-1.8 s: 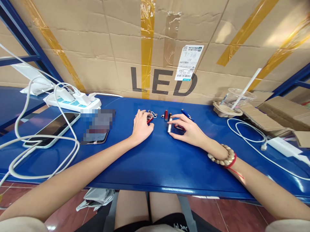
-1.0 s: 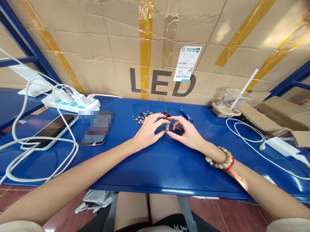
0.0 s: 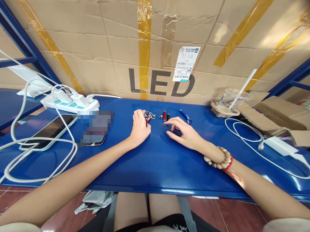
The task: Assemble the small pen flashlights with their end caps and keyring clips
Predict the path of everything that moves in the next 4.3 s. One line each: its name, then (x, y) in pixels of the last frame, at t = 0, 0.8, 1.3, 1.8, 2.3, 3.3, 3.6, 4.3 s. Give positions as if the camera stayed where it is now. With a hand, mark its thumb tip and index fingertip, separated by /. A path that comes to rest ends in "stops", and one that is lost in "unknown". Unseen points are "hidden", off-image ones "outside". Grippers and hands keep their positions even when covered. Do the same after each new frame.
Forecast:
silver pen flashlight body: (145, 114) (142, 112) (142, 114) (141, 113) (154, 121) (156, 122) (158, 127) (165, 127)
left hand: (146, 125)/(146, 115) (141, 120)/(143, 115) (145, 120)/(145, 116) (147, 120)/(144, 115) (168, 131)/(162, 122) (171, 128)/(160, 125) (164, 117)/(162, 126) (172, 129)/(171, 132)
right hand: (168, 133)/(164, 125) (168, 134)/(164, 129) (168, 134)/(164, 129) (168, 135)/(164, 131) (166, 134)/(165, 130) (168, 133)/(167, 133) (171, 128)/(170, 127) (174, 126)/(169, 125)

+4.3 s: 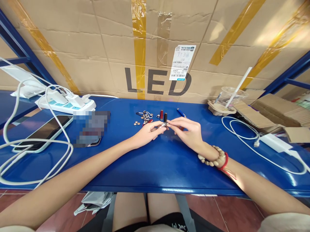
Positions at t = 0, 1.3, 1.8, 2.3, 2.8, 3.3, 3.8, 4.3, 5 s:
silver pen flashlight body: (161, 126) (162, 125) (165, 124) (163, 127) (164, 128) (167, 126) (166, 131) stops
left hand: (168, 128)/(168, 131) (166, 126)/(166, 126) (160, 121)/(161, 117) (142, 120)/(145, 117) (142, 120)/(145, 118) (162, 123)/(159, 122) (165, 133)/(165, 132) (166, 132)/(166, 132) (165, 131)/(165, 129)
right hand: (170, 125)/(165, 124) (170, 125)/(167, 123) (169, 125)/(167, 123) (168, 128)/(168, 125) (166, 129)/(167, 127) (166, 129)/(166, 126) (165, 134)/(163, 131) stops

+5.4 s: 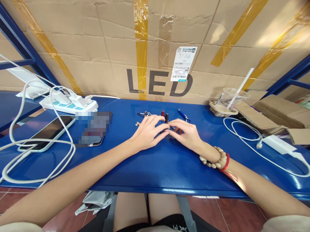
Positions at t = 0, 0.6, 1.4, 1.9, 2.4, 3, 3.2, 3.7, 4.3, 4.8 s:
left hand: (167, 132)/(168, 128) (146, 123)/(149, 118) (145, 122)/(144, 117) (144, 122)/(145, 118) (146, 120)/(149, 118) (166, 130)/(167, 129) (167, 132)/(168, 131) (167, 132)/(169, 130) (166, 131)/(170, 129) (167, 132)/(165, 124)

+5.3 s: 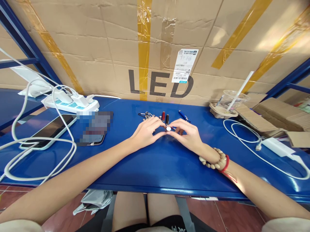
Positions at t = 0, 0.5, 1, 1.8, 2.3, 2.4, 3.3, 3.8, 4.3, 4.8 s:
silver pen flashlight body: (169, 129) (160, 121) (141, 111) hidden hidden hidden hidden (157, 126) (158, 126) (148, 117)
left hand: (167, 132)/(165, 128) (160, 125)/(161, 126) (142, 111)/(144, 115) (150, 124)/(150, 123) (149, 122)/(150, 122) (149, 123)/(150, 123) (149, 122)/(149, 122) (166, 131)/(161, 130) (165, 131)/(161, 130) (152, 119)/(151, 119)
right hand: (168, 133)/(167, 129) (168, 130)/(166, 123) (170, 128)/(167, 127) (170, 129)/(167, 130) (170, 129)/(166, 130) (170, 130)/(166, 130) (169, 130)/(166, 130) (167, 128)/(160, 127) (165, 131)/(162, 127) (165, 131)/(164, 129)

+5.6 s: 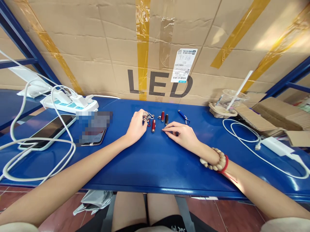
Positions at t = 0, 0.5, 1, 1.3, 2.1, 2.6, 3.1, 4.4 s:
silver pen flashlight body: (144, 116) (149, 119) (156, 124) (156, 126) (162, 129) (162, 130) stops
left hand: (145, 120)/(147, 118) (147, 121)/(148, 122) (164, 130)/(160, 128) (165, 132)/(160, 129) (165, 132)/(163, 130) (164, 133)/(166, 130) (163, 131)/(167, 130) (162, 132)/(163, 133)
right hand: (167, 132)/(162, 132) (166, 133)/(162, 131) (165, 129)/(161, 125) (164, 131)/(160, 129) (169, 128)/(167, 126) (167, 132)/(168, 129) (166, 132)/(170, 128) (167, 133)/(168, 136)

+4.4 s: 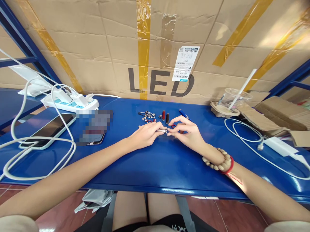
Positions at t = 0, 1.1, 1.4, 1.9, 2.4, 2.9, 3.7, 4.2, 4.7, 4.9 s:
left hand: (163, 132)/(164, 133) (163, 129)/(167, 127) (162, 127)/(166, 125) (163, 129)/(166, 127) (163, 132)/(165, 130) (163, 133)/(161, 137) (163, 131)/(166, 131) (163, 128)/(166, 128) (165, 133)/(167, 132) (164, 132)/(167, 131)
right hand: (168, 133)/(169, 135) (167, 128)/(170, 130) (170, 129)/(167, 125) (168, 130)/(167, 131) (168, 132)/(170, 135) (166, 135)/(171, 138) (165, 134)/(172, 137) (165, 132)/(168, 129) (167, 134)/(169, 132) (167, 133)/(171, 132)

